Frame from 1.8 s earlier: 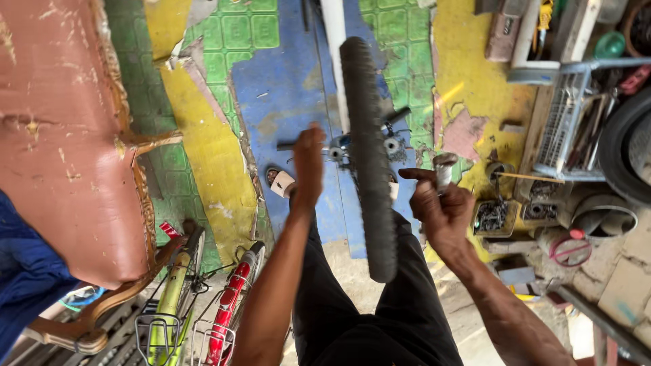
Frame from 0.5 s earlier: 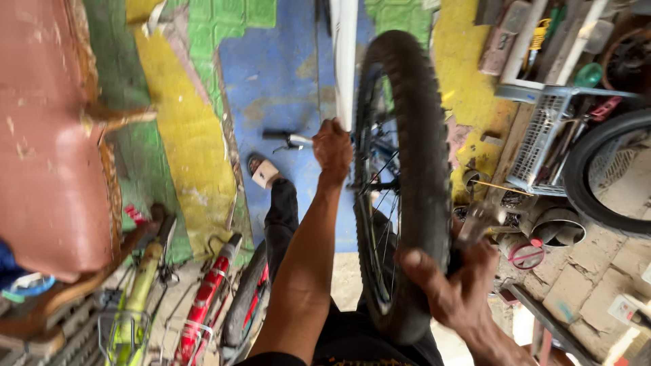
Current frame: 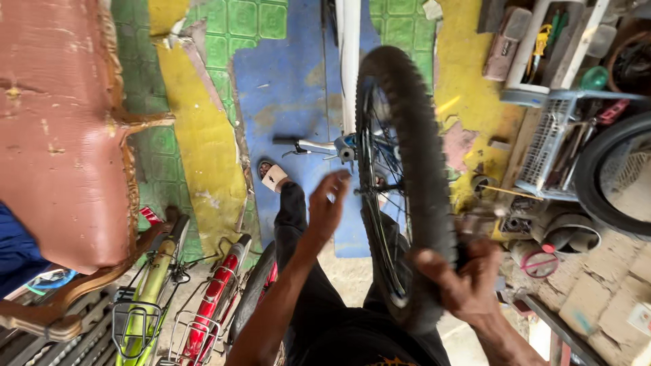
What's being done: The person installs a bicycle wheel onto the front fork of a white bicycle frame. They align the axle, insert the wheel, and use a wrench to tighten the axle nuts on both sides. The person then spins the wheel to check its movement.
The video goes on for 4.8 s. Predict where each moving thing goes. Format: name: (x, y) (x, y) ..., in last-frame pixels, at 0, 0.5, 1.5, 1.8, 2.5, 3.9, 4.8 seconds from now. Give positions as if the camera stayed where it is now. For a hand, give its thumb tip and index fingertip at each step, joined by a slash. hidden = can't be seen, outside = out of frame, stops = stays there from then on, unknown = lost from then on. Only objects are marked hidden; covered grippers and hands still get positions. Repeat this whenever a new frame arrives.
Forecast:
bicycle wheel with black knobby tire: (403, 188) (404, 183) (407, 176) (403, 177) (394, 178) (362, 176) (379, 175)
metal ring wrench: (476, 232) (483, 215) (471, 198) (459, 194) (443, 194) (404, 183) (410, 172)
left hand: (345, 180)/(345, 172) (359, 187)/(363, 185) (362, 180)/(366, 182) (361, 181)/(365, 182) (357, 182)/(361, 184) (340, 177)/(339, 190) (349, 175)/(351, 183)
right hand: (415, 257)/(427, 246) (442, 232)/(440, 235) (431, 212)/(430, 213) (425, 212)/(423, 207) (411, 207)/(417, 206) (393, 173)/(387, 179) (393, 177)/(390, 189)

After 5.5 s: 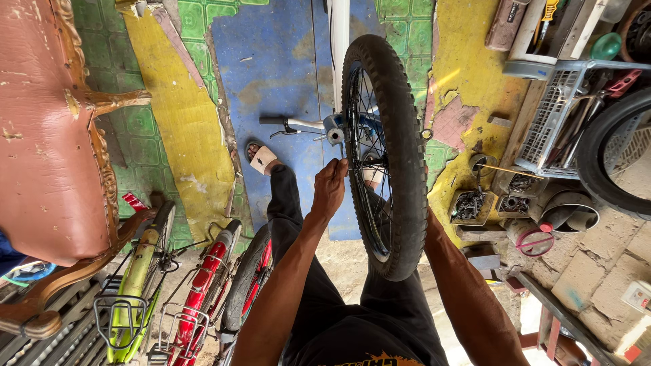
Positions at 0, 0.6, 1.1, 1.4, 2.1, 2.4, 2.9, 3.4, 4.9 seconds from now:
bicycle wheel with black knobby tire: (384, 160) (385, 160) (385, 160) (383, 158) (383, 159) (382, 160) (382, 160) (370, 161) (368, 163)
metal ring wrench: (426, 140) (428, 140) (428, 141) (425, 144) (422, 146) (422, 148) (423, 150) (410, 161) (408, 162)
left hand: (348, 159)/(344, 171) (346, 158)/(345, 175) (349, 174)/(348, 170) (347, 171)/(347, 170) (345, 168)/(340, 177) (341, 163)/(347, 175) (350, 175)/(348, 167) (342, 172)/(343, 168) (338, 173)/(339, 168)
right hand: (387, 163)/(382, 166) (393, 163)/(384, 163) (398, 161)/(385, 158) (402, 159)/(388, 153) (408, 156)/(389, 151) (399, 161)/(392, 156) (394, 165)/(393, 163) (393, 163)/(388, 159) (391, 161)/(388, 161)

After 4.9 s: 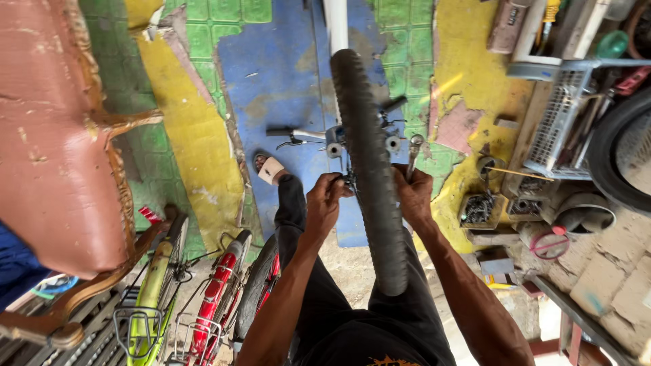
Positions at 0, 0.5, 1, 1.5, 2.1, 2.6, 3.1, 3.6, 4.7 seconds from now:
bicycle wheel with black knobby tire: (370, 173) (364, 191) (362, 167) (396, 168) (385, 158) (393, 154) (394, 154) (378, 159) (346, 161)
metal ring wrench: (410, 171) (410, 196) (412, 172) (441, 145) (426, 152) (443, 137) (442, 135) (412, 156) (398, 169)
left hand: (341, 183)/(343, 179) (340, 198)/(343, 193) (338, 179)/(341, 173) (353, 181)/(352, 175) (346, 170)/(347, 162) (351, 166)/(351, 159) (351, 170)/(350, 162) (339, 168)/(340, 161) (332, 181)/(328, 165)
right hand: (393, 171)/(390, 170) (392, 186)/(389, 186) (393, 165)/(390, 163) (409, 177)/(418, 170) (403, 164)/(405, 163) (405, 169)/(406, 177) (403, 170)/(406, 176) (393, 166)/(397, 175) (383, 166)/(380, 164)

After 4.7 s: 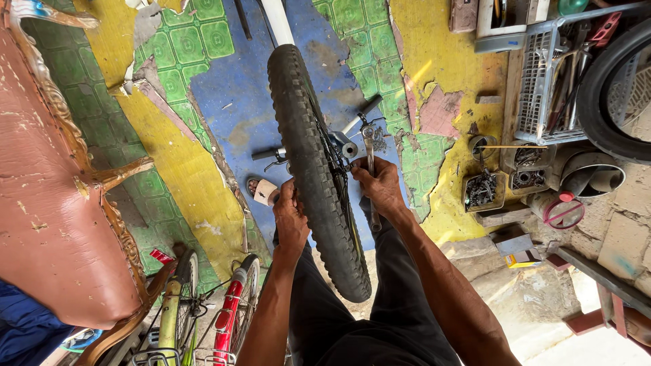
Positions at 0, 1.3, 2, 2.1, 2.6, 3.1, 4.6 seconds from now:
bicycle wheel with black knobby tire: (318, 173) (322, 173) (331, 166) (330, 170) (314, 171) (322, 166) (326, 162)
metal ring wrench: (371, 171) (379, 184) (385, 214) (377, 223) (393, 237) (376, 174) (374, 172)
left hand: (308, 195)/(300, 180) (289, 143)/(312, 151) (280, 141)/(306, 156) (279, 141)/(305, 157) (279, 170)/(284, 173) (297, 176)/(304, 181) (301, 176)/(305, 178)
right hand: (355, 170)/(353, 169) (345, 222)/(370, 179) (356, 254)/(373, 214) (347, 256)/(373, 213) (377, 244)/(374, 224) (357, 164)/(358, 160) (355, 159)/(355, 162)

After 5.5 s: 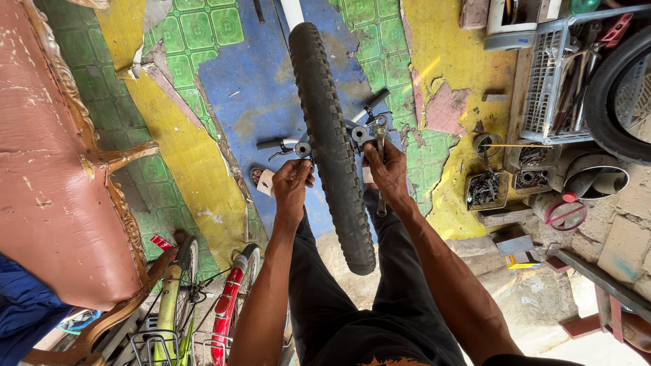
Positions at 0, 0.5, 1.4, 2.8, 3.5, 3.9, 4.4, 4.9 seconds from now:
bicycle wheel with black knobby tire: (332, 149) (331, 149) (326, 149) (340, 176) (336, 171) (338, 173) (340, 162) (319, 148)
metal ring wrench: (381, 161) (383, 167) (392, 188) (459, 162) (487, 187) (486, 159) (494, 109) (470, 112)
left hand: (307, 162)/(311, 165) (306, 161)/(311, 164) (315, 185)/(322, 183) (345, 198)/(333, 182) (349, 206)/(332, 191) (347, 200)/(329, 185) (318, 136)/(302, 134) (331, 260)/(320, 255)
right hand: (366, 145)/(364, 151) (386, 138)/(376, 145) (391, 194)/(391, 184) (457, 162)/(455, 155) (491, 183)/(485, 180) (493, 157)/(487, 152) (489, 104)/(485, 106) (457, 117)/(457, 123)

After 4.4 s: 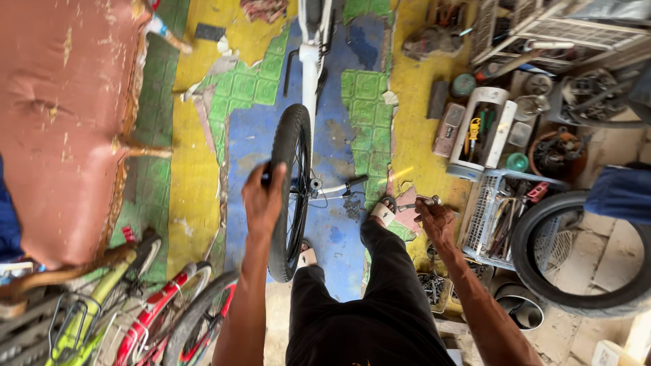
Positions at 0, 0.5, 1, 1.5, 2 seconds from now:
metal ring wrench: (419, 204) (404, 201) (403, 203) (397, 202) (401, 193)
left hand: (281, 168)/(274, 166) (264, 284)/(258, 278) (276, 183)/(265, 179) (289, 274)/(270, 263) (232, 236)/(233, 231)
right hand: (415, 199)/(415, 201) (393, 201)/(394, 207) (394, 203)/(396, 209) (389, 202)/(390, 205) (395, 192)/(394, 191)

